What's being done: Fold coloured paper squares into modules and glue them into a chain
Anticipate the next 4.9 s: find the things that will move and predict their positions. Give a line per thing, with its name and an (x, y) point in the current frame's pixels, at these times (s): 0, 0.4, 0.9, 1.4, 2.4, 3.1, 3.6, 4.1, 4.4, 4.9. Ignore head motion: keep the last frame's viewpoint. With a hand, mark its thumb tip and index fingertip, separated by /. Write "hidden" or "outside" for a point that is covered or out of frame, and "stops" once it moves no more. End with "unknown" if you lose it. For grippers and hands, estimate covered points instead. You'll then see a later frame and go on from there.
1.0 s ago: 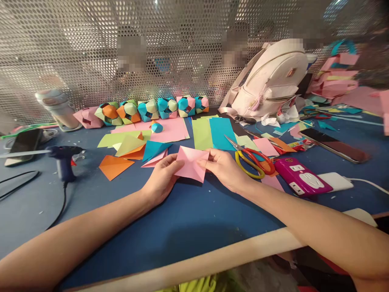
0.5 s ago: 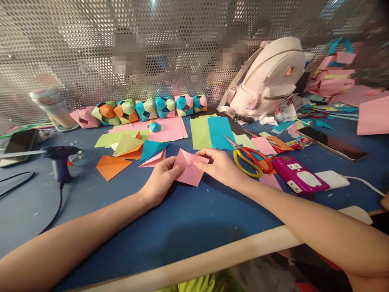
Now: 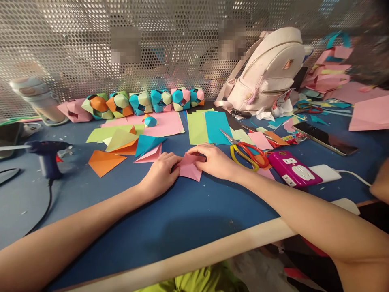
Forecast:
pink creased paper square: (190, 167) (191, 171) (192, 172) (195, 172) (195, 171) (188, 173) (195, 165) (191, 155) (190, 155) (189, 160)
left hand: (177, 166)/(184, 166) (173, 172)/(180, 173) (180, 173)/(182, 179) (190, 179)/(194, 180) (188, 179)/(193, 179) (179, 174)/(174, 181) (188, 164)/(187, 166) (185, 154)/(184, 160) (185, 154)/(182, 158) (181, 151)/(176, 159)
right hand: (198, 161)/(188, 157) (200, 162)/(193, 166) (206, 166)/(201, 169) (207, 167)/(201, 171) (214, 167)/(207, 168) (200, 172)/(192, 173) (208, 149)/(197, 142) (201, 158)/(194, 143) (198, 157)/(196, 151) (194, 158)/(198, 159)

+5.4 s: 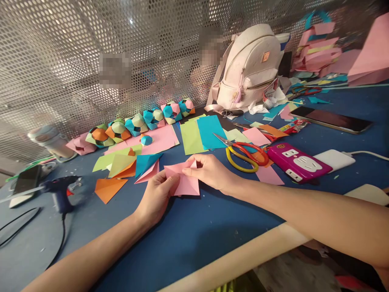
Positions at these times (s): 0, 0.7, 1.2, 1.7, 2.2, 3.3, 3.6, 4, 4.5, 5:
pink creased paper square: (183, 178) (175, 175) (175, 176) (177, 178) (181, 178) (183, 183) (182, 183) (181, 181) (182, 185) (182, 188)
left hand: (182, 173)/(185, 171) (171, 168)/(170, 172) (171, 169)/(170, 173) (170, 168)/(175, 170) (173, 170)/(181, 165) (180, 175)/(180, 186) (180, 175)/(180, 186) (179, 175)/(182, 181) (181, 178)/(179, 187) (183, 179)/(183, 186)
right hand: (183, 172)/(186, 172) (178, 171)/(186, 171) (177, 172)/(186, 170) (182, 169)/(186, 171) (181, 168)/(187, 169) (182, 169)/(183, 178) (180, 175)/(181, 179) (182, 173)/(180, 180) (181, 175)/(184, 181) (187, 177)/(179, 182)

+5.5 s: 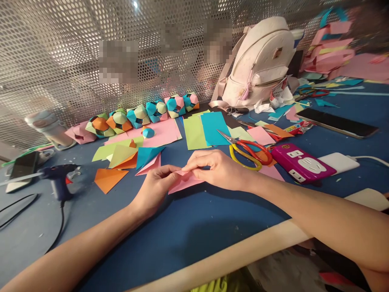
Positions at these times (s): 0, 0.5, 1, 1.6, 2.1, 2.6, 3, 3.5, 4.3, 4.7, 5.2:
pink creased paper square: (185, 179) (185, 181) (186, 182) (185, 182) (185, 186) (185, 186) (186, 187) (185, 182) (188, 188) stops
left hand: (185, 171)/(186, 175) (177, 175)/(185, 177) (188, 173)/(188, 175) (185, 175)/(183, 178) (188, 175)/(185, 178) (189, 175)/(183, 182) (190, 177)/(185, 183) (178, 180)/(188, 177) (189, 182)/(186, 187) (185, 186)/(185, 189) (187, 183)/(185, 187)
right hand: (194, 171)/(180, 175) (195, 173)/(183, 180) (194, 174)/(185, 181) (188, 175)/(180, 177) (190, 175)/(180, 179) (188, 175)/(185, 179) (187, 176)/(186, 181) (191, 172)/(191, 180) (190, 177)/(189, 185) (187, 180)/(190, 186) (190, 177)/(192, 185)

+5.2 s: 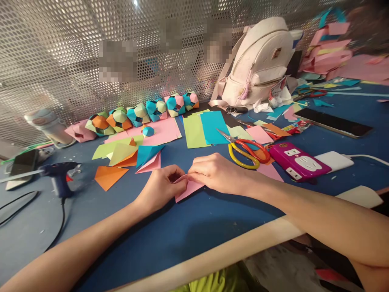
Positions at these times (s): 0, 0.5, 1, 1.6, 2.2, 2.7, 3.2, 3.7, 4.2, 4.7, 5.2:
pink creased paper square: (188, 186) (185, 181) (185, 173) (187, 182) (187, 184) (189, 181) (186, 175) stops
left hand: (187, 180)/(185, 184) (184, 177)/(180, 181) (183, 174)/(178, 178) (188, 175)/(184, 180) (186, 177)/(183, 178) (186, 177)/(182, 175) unknown
right hand: (189, 174)/(191, 182) (189, 172)/(191, 176) (186, 163)/(188, 168) (190, 170)/(190, 175) (187, 172)/(187, 175) (191, 168)/(182, 166) (189, 164)/(192, 172) (187, 170)/(185, 174) (190, 171)/(178, 174) (186, 170)/(186, 176) (185, 171)/(185, 171)

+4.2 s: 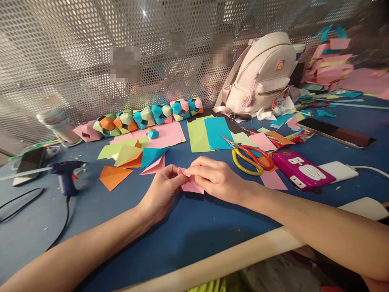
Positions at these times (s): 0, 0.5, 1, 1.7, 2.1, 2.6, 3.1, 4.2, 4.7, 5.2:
left hand: (191, 173)/(183, 178) (189, 177)/(183, 179) (187, 176)/(184, 179) (192, 171)/(183, 178) (189, 170)/(180, 178) (191, 174)/(182, 183) (189, 176)/(182, 182) (192, 173)/(191, 175) (188, 171)/(188, 173) (186, 170)/(185, 175)
right hand: (195, 174)/(183, 176) (191, 173)/(191, 179) (190, 174)/(190, 174) (189, 170)/(186, 172) (187, 174)/(184, 172) (194, 171)/(195, 178) (193, 175)/(189, 180) (191, 171)/(191, 175) (192, 170)/(194, 177) (192, 171)/(194, 177)

